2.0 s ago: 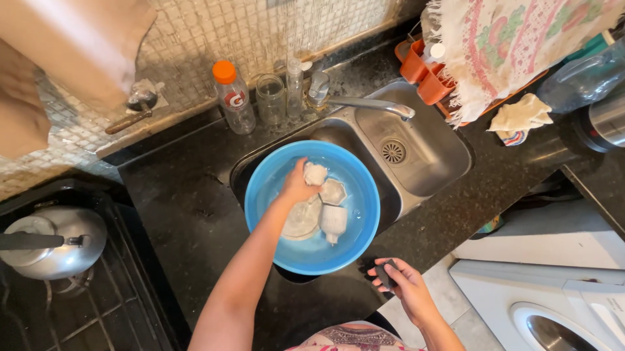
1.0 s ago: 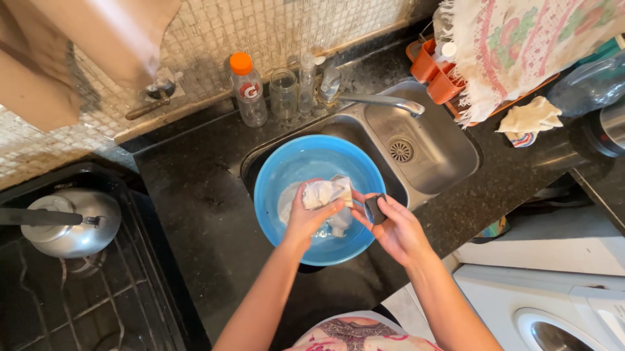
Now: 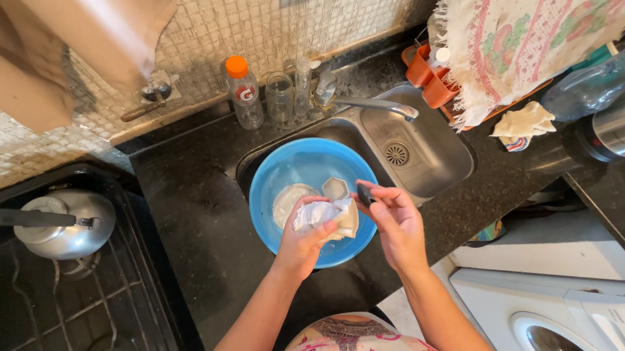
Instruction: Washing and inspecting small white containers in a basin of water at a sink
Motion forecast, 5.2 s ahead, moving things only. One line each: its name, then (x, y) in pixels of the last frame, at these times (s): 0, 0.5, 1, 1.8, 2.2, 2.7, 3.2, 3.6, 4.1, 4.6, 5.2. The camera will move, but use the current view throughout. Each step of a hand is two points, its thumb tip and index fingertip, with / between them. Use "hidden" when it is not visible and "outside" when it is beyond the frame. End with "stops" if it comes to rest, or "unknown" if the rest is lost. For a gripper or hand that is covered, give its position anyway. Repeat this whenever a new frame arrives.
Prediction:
white plaster figurine pot: (326, 217) (326, 218) (330, 218) (336, 225) (336, 225) (337, 226) (336, 216) (337, 212) (336, 208) stops
dark folded sandpaper: (365, 195) (359, 197) (363, 194) (375, 197) (375, 202) (376, 203) (376, 205) (375, 200) (379, 212) (381, 216) (382, 223)
left hand: (335, 223)/(325, 202) (341, 223)/(324, 198) (346, 223)/(328, 199) (325, 213)/(344, 208) (324, 211)/(344, 209) (329, 215)/(344, 206) (331, 206)/(339, 197) (332, 206)/(340, 195) (334, 208)/(328, 196) (345, 216)/(328, 197) (345, 218)/(324, 195)
right hand: (374, 205)/(373, 195) (355, 211)/(360, 196) (359, 207)/(364, 193) (372, 215)/(374, 194) (374, 221)/(373, 199) (377, 221)/(374, 200) (376, 222)/(376, 200) (378, 215)/(375, 199) (382, 229)/(382, 212) (384, 234)/(384, 215) (382, 244)/(384, 221)

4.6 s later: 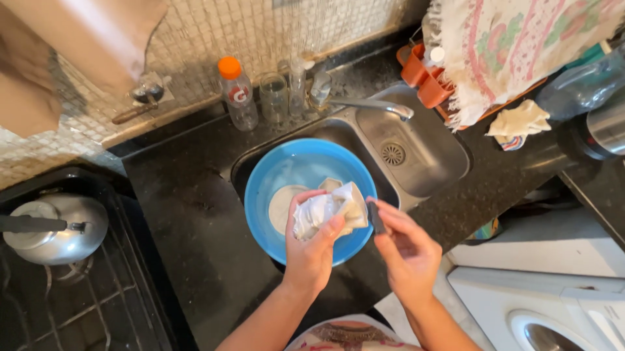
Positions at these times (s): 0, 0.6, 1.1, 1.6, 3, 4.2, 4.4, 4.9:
white plaster figurine pot: (330, 211) (328, 210) (324, 188) (336, 196) (339, 207) (348, 211) (351, 214) (343, 210)
dark folded sandpaper: (376, 217) (377, 224) (377, 187) (375, 174) (366, 184) (379, 187) (365, 182) (393, 172)
left hand: (339, 218)/(322, 199) (340, 220)/(318, 197) (325, 188)/(313, 177) (364, 221)/(332, 168) (352, 212)/(338, 176) (349, 201)/(345, 186) (357, 205)/(347, 186) (349, 204)/(337, 184)
right hand: (379, 236)/(378, 216) (377, 246)/(379, 222) (395, 185)/(380, 180) (390, 181)/(380, 165) (369, 198)/(365, 184) (390, 204)/(386, 190) (372, 201)/(367, 185) (400, 190)/(396, 177)

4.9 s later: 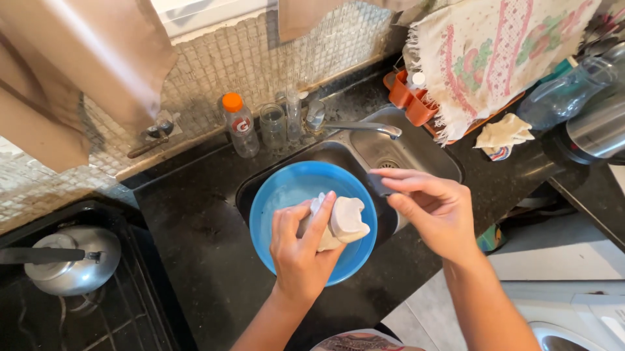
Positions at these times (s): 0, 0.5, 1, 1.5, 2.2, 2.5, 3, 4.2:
dark folded sandpaper: (382, 183) (371, 204) (374, 221) (397, 193) (377, 223) (374, 225) (376, 221) (369, 224)
left hand: (346, 216)/(333, 197) (337, 216)/(333, 201) (340, 218)/(333, 201) (342, 227)/(325, 195) (343, 238)/(333, 202) (346, 241)/(335, 202) (352, 242)/(337, 199) (336, 234)/(327, 193)
right hand: (390, 199)/(385, 187) (371, 222)/(370, 209) (380, 240)/(374, 224) (411, 190)/(394, 175) (396, 223)/(380, 223) (389, 229)/(376, 228) (387, 232)/(378, 227) (383, 227)/(366, 229)

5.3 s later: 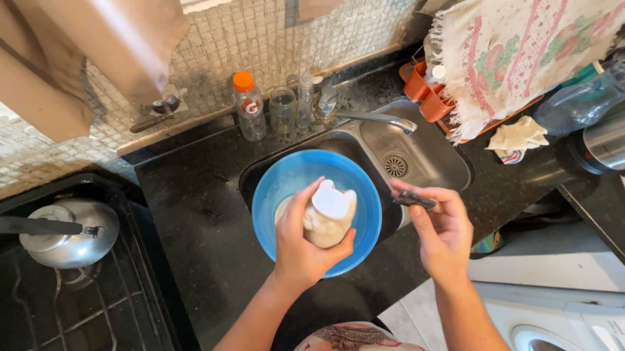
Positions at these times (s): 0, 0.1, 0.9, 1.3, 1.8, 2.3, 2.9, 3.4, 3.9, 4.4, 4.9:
white plaster figurine pot: (330, 213) (335, 218) (350, 227) (350, 225) (341, 219) (308, 188) (319, 192) (339, 203) (345, 204) stops
dark folded sandpaper: (414, 199) (401, 211) (384, 218) (387, 216) (450, 184) (399, 227) (387, 224) (376, 201) (372, 214) (377, 199) (371, 211)
left hand: (351, 232)/(320, 178) (350, 229)/(325, 187) (363, 236)/(345, 197) (363, 235)/(345, 196) (365, 248)/(345, 193) (300, 201)/(303, 181) (328, 211)/(311, 168) (342, 211)/(338, 175) (353, 215)/(343, 171) (357, 217)/(348, 173) (360, 222)/(350, 173)
right hand: (411, 206)/(415, 193) (402, 217)/(398, 199) (408, 238)/(385, 217) (410, 226)/(387, 208) (444, 187)/(448, 169) (400, 233)/(397, 220) (382, 226)/(380, 215) (378, 203)/(372, 193) (388, 232)/(368, 211) (394, 218)/(374, 199) (397, 235)/(377, 216)

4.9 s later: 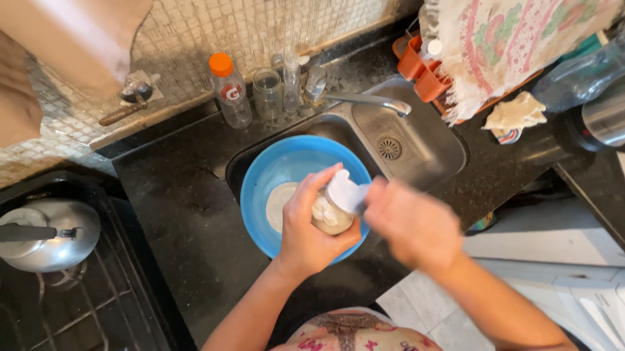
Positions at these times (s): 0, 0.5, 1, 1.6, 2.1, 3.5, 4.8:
white plaster figurine pot: (338, 202) (340, 211) (340, 214) (336, 218) (346, 233) (354, 241) (342, 242)
dark folded sandpaper: (363, 204) (369, 200) (369, 205) (423, 185) (376, 185) (374, 186) (391, 221)
left hand: (352, 215)/(339, 165) (360, 239)/(349, 177) (357, 238)/(347, 179) (348, 239)/(340, 180) (364, 266)/(361, 204) (359, 262)/(372, 215) (353, 257)/(350, 206)
right hand: (391, 228)/(370, 208) (383, 200)/(363, 195) (391, 206)/(364, 202) (412, 191)/(407, 170) (397, 186)/(370, 164) (370, 189)/(364, 179) (399, 236)/(383, 223)

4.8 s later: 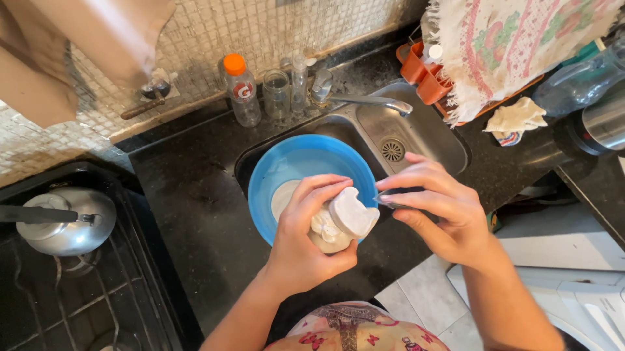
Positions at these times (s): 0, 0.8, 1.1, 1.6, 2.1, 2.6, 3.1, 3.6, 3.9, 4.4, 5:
white plaster figurine pot: (344, 220) (334, 214) (333, 213) (344, 225) (345, 224) (344, 223) (341, 222) stops
dark folded sandpaper: (390, 201) (373, 203) (388, 196) (394, 217) (388, 219) (392, 218) (384, 217) (383, 214) (378, 213) (397, 206) (376, 207)
left hand: (354, 236)/(352, 187) (365, 236)/(346, 188) (361, 234)/(344, 190) (372, 250)/(360, 201) (372, 247)/(361, 199) (371, 244)/(360, 197) (369, 243)/(355, 195) (366, 241)/(349, 195) (367, 243)/(350, 194) (365, 241)/(347, 194) (370, 234)/(337, 190)
right hand: (397, 214)/(382, 203) (389, 218)/(368, 204) (409, 209)/(386, 198) (403, 230)/(377, 218) (401, 226)/(374, 219) (408, 225)/(383, 219) (401, 223)/(378, 218) (399, 220)/(375, 214) (393, 221)/(369, 215) (413, 214)/(391, 204) (387, 215)/(371, 203)

